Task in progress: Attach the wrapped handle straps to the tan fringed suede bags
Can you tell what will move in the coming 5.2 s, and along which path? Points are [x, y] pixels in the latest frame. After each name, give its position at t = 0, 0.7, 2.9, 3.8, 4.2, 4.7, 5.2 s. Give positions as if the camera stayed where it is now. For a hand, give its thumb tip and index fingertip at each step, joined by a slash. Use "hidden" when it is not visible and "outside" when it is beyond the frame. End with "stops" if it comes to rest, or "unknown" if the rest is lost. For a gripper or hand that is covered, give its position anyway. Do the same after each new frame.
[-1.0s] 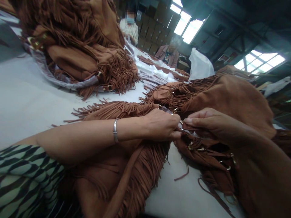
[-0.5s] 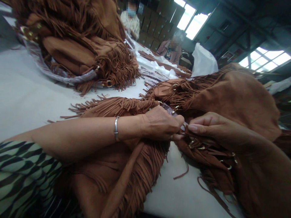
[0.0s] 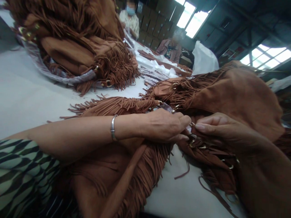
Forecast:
tan fringed suede bag: [121, 160] [118, 160] outside stops
plastic-wrapped handle strap: [166, 107] [166, 107] [118, 2] stops
tan fringed suede bag: [241, 97] [241, 97] [241, 97] outside hidden hidden [130, 127]
left hand: [187, 138]/[184, 124] [181, 133]/[175, 123] [161, 60]/[173, 45] [289, 112]/[286, 114] unknown
right hand: [195, 126]/[202, 136] [187, 129]/[189, 142] [197, 135]/[192, 137] [270, 164]/outside outside outside/[196, 192] [182, 91]/[178, 94]

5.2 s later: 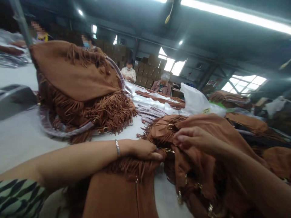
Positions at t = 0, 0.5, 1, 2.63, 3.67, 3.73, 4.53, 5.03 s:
tan fringed suede bag: [121, 197] [132, 171] [127, 168] outside outside outside outside outside
plastic-wrapped handle strap: hidden hidden [154, 106] outside outside outside outside outside
left hand: [163, 160]/[153, 159] [161, 156]/[154, 158] [158, 135]/[153, 142] [246, 202]/[238, 192] [173, 156]/[169, 153] [172, 159]/[168, 157] [173, 186]/[164, 170] [172, 194]/[161, 171]
right hand: [175, 139]/[173, 142] [144, 122]/[147, 120] [155, 95]/[154, 95] [286, 193]/[241, 168] [180, 156]/[176, 164] [180, 156]/[177, 164] [189, 167]/[183, 174] [177, 168]/[174, 177]

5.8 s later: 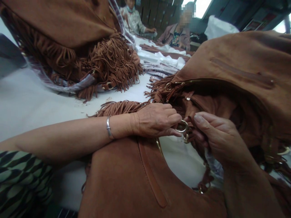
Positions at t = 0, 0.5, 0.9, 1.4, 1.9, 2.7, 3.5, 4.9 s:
tan fringed suede bag: [127, 185] [127, 188] [125, 191] [126, 192] [127, 194] [128, 195] [127, 186] [150, 177]
plastic-wrapped handle strap: [213, 163] [208, 164] [204, 165] [210, 168] [209, 169] [215, 175] [217, 164] [233, 141]
left hand: [183, 138]/[173, 124] [181, 141]/[172, 127] [180, 146]/[170, 133] [180, 144]/[171, 131] [177, 145]/[171, 131] [179, 144]/[175, 131] [176, 125]/[180, 116] outside/[286, 179]
right hand: [192, 115]/[189, 126] [187, 118]/[193, 135] [184, 122]/[193, 137] [186, 127]/[198, 143] [188, 123]/[194, 140] [189, 132]/[196, 148] [211, 118]/[196, 125] [214, 124]/[210, 129]

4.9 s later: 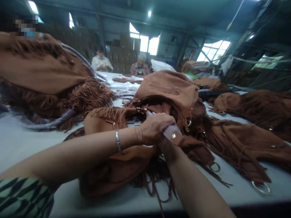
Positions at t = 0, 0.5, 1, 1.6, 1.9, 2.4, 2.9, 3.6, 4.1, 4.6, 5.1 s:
tan fringed suede bag: [116, 160] [116, 160] [116, 160] [120, 158] [116, 156] [111, 154] [116, 158] [116, 157] [114, 151] [116, 153] [119, 154]
plastic-wrapped handle strap: [161, 124] [150, 116] [149, 116] [163, 127] [159, 126] [152, 123] [152, 124] [152, 124] [157, 124] [153, 120] [152, 120]
left hand: [174, 134]/[174, 131] [160, 115]/[165, 122] [160, 128]/[160, 129] [161, 157]/[164, 154] [151, 141]/[151, 133] [148, 141]/[154, 132] [152, 150]/[156, 143] [148, 147]/[155, 141] [144, 131]/[149, 128] unknown

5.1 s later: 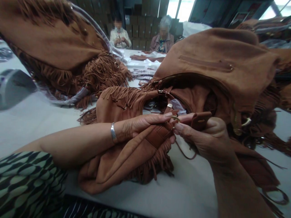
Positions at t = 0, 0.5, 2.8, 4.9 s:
tan fringed suede bag: [127, 151] [124, 150] [117, 154] [123, 152]
plastic-wrapped handle strap: [180, 109] [178, 109] [179, 117] [180, 113]
left hand: [172, 114]/[177, 126] [167, 111]/[171, 124] [173, 140]/[174, 148] [159, 100]/[163, 94]
right hand: [176, 125]/[177, 122] [187, 110]/[180, 120] [180, 143]/[175, 144] [183, 126]/[193, 141]

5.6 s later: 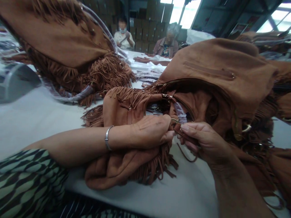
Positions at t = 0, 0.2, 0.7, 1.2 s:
left hand: [173, 132]/[168, 128] [178, 135]/[174, 127] [175, 134]/[170, 131] [177, 144]/[176, 135]
right hand: [180, 126]/[182, 140] [182, 126]/[188, 140] [183, 125]/[190, 138] [185, 124]/[189, 134]

